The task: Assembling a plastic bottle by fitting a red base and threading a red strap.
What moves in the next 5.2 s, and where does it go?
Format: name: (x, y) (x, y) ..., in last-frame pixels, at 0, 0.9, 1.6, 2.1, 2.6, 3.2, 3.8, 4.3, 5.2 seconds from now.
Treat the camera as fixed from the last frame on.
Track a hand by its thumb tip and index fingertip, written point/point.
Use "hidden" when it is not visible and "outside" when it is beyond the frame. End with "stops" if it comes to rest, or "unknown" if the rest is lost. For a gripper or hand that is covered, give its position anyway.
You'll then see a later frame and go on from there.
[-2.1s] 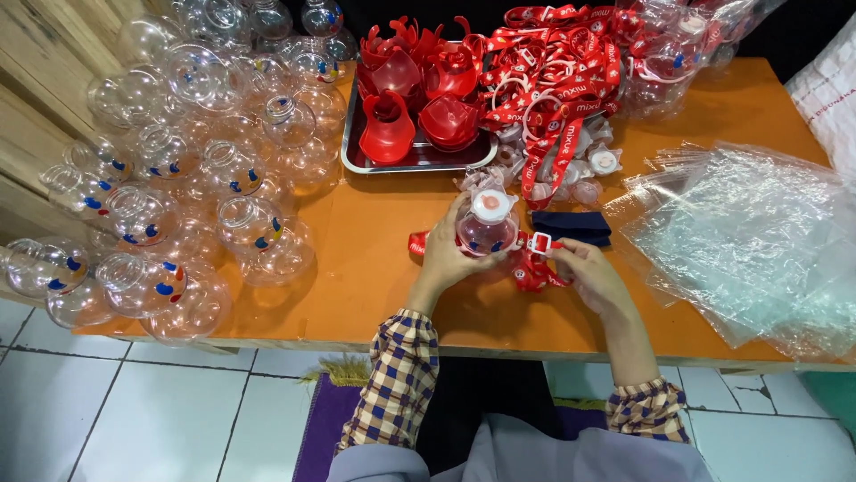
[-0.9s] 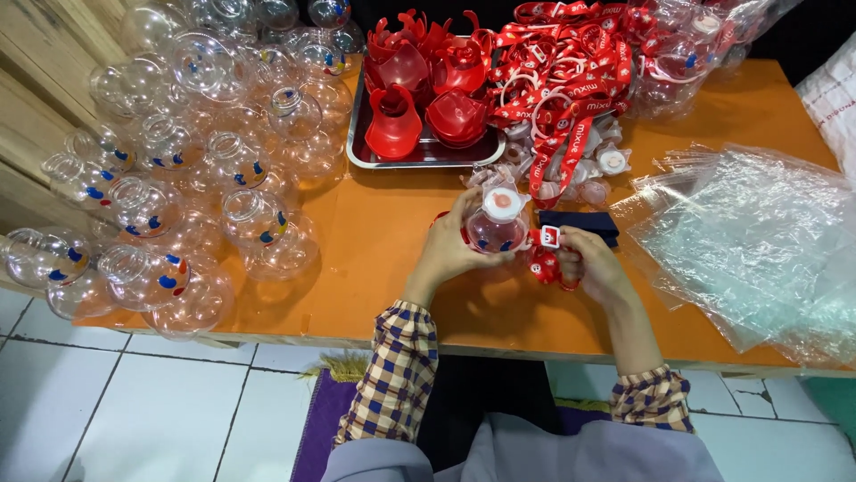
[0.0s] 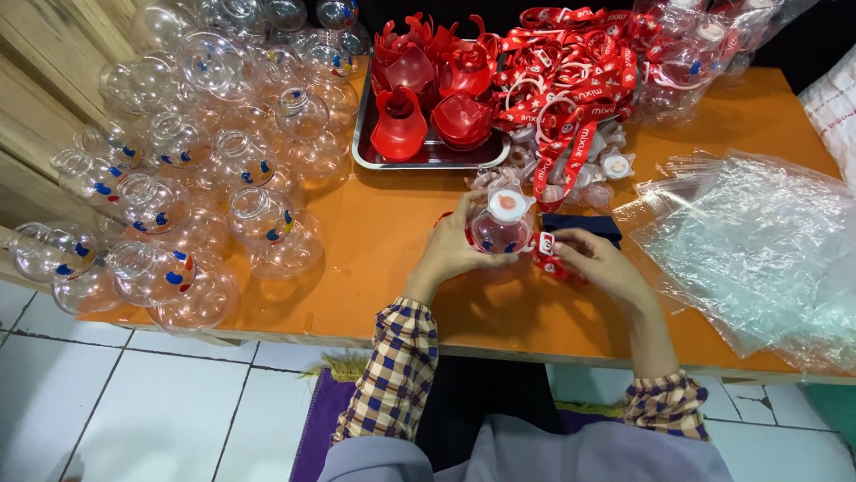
clear snowman bottle with white crown cap: (500, 229) (503, 227) (503, 226) (508, 226) (511, 228) (541, 208) (581, 173) (600, 170) (622, 161)
red printed strap with white buckle: (550, 260) (549, 272) (541, 265) (536, 250) (455, 239) (451, 224) (462, 226) (480, 224) (484, 216)
left hand: (517, 261)/(491, 194) (505, 270)/(496, 193) (499, 267)/(489, 193) (483, 268)/(472, 215) (460, 251)/(469, 232) (412, 224)/(419, 212) (427, 240)/(429, 221) stops
right hand: (555, 247)/(548, 236) (530, 242)/(534, 251) (538, 220)/(530, 216) (496, 268)/(518, 201) (498, 269)/(514, 203) (546, 255)/(561, 196) (559, 222)/(595, 164) (579, 213)/(614, 164) (593, 193)/(632, 148)

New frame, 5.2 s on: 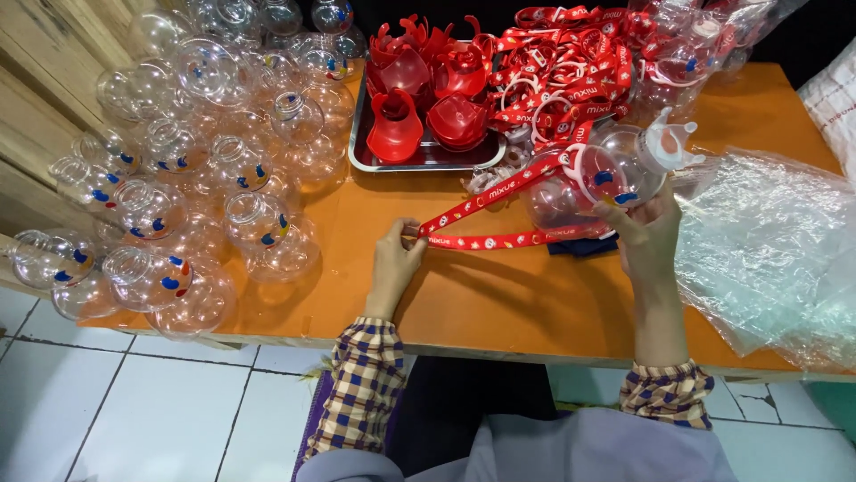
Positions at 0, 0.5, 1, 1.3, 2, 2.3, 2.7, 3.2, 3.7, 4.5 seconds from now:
clear snowman bottle with white crown cap: (611, 171) (534, 204) (489, 224) (501, 215) (477, 201) stops
red printed strap with white buckle: (481, 221) (462, 243) (450, 250) (495, 265) (513, 263) (540, 259) (539, 254) stops
left hand: (425, 241)/(419, 227) (455, 259)/(437, 216) (478, 283)/(449, 207) (494, 269)/(470, 201) (496, 251)/(472, 205) (545, 255)/(559, 221) (522, 231)/(531, 217) (512, 235)/(518, 216) (516, 238)/(516, 214) (516, 239)/(518, 207)
right hand: (588, 199)/(626, 153) (517, 236)/(552, 184) (482, 260)/(507, 185) (538, 237)/(539, 189) (547, 242)/(547, 233) (558, 233)/(552, 227) (556, 230)/(554, 227) (558, 239)/(544, 243) (562, 235)/(559, 248) (560, 234)/(560, 243)

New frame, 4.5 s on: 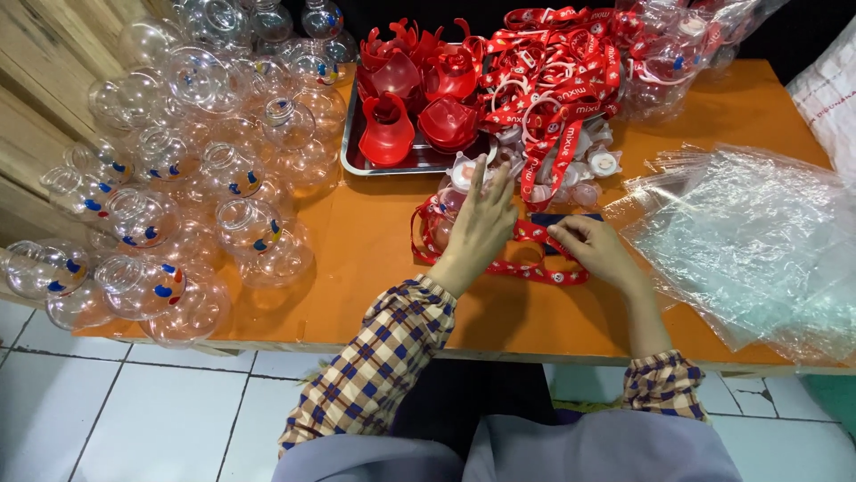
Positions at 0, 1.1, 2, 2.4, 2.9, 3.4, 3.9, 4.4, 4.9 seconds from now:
clear snowman bottle with white crown cap: (453, 198) (464, 203) (413, 146) (417, 155) (413, 156) (419, 160) (450, 182) (455, 195) (450, 205)
red printed strap with white buckle: (532, 246) (498, 262) (515, 207) (517, 198) (522, 206) (519, 211) (490, 240) (480, 240) (495, 226)
left hand: (506, 237)/(508, 206) (488, 234)/(452, 190) (447, 170)/(396, 147) (445, 174)/(398, 152) (452, 176)/(402, 140) (456, 183)/(401, 143) (478, 205)/(433, 162) (481, 220)/(439, 176) (473, 224)/(422, 181)
right hand: (550, 232)/(550, 240) (511, 235)/(511, 222) (551, 210)/(555, 201) (565, 194)/(574, 184) (553, 200)/(567, 190) (543, 212)/(553, 200) (515, 236)/(522, 216) (484, 254)/(498, 245) (488, 246)/(500, 234)

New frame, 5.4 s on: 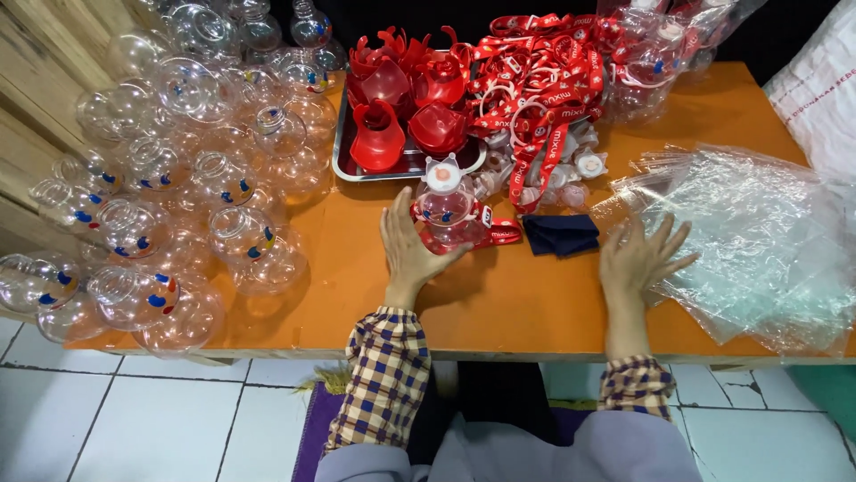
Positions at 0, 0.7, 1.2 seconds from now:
left hand: (472, 251)/(408, 191) (462, 241)/(410, 199) (447, 248)/(426, 225)
right hand: (623, 227)/(629, 220) (630, 249)/(637, 237) (623, 248)/(635, 234)

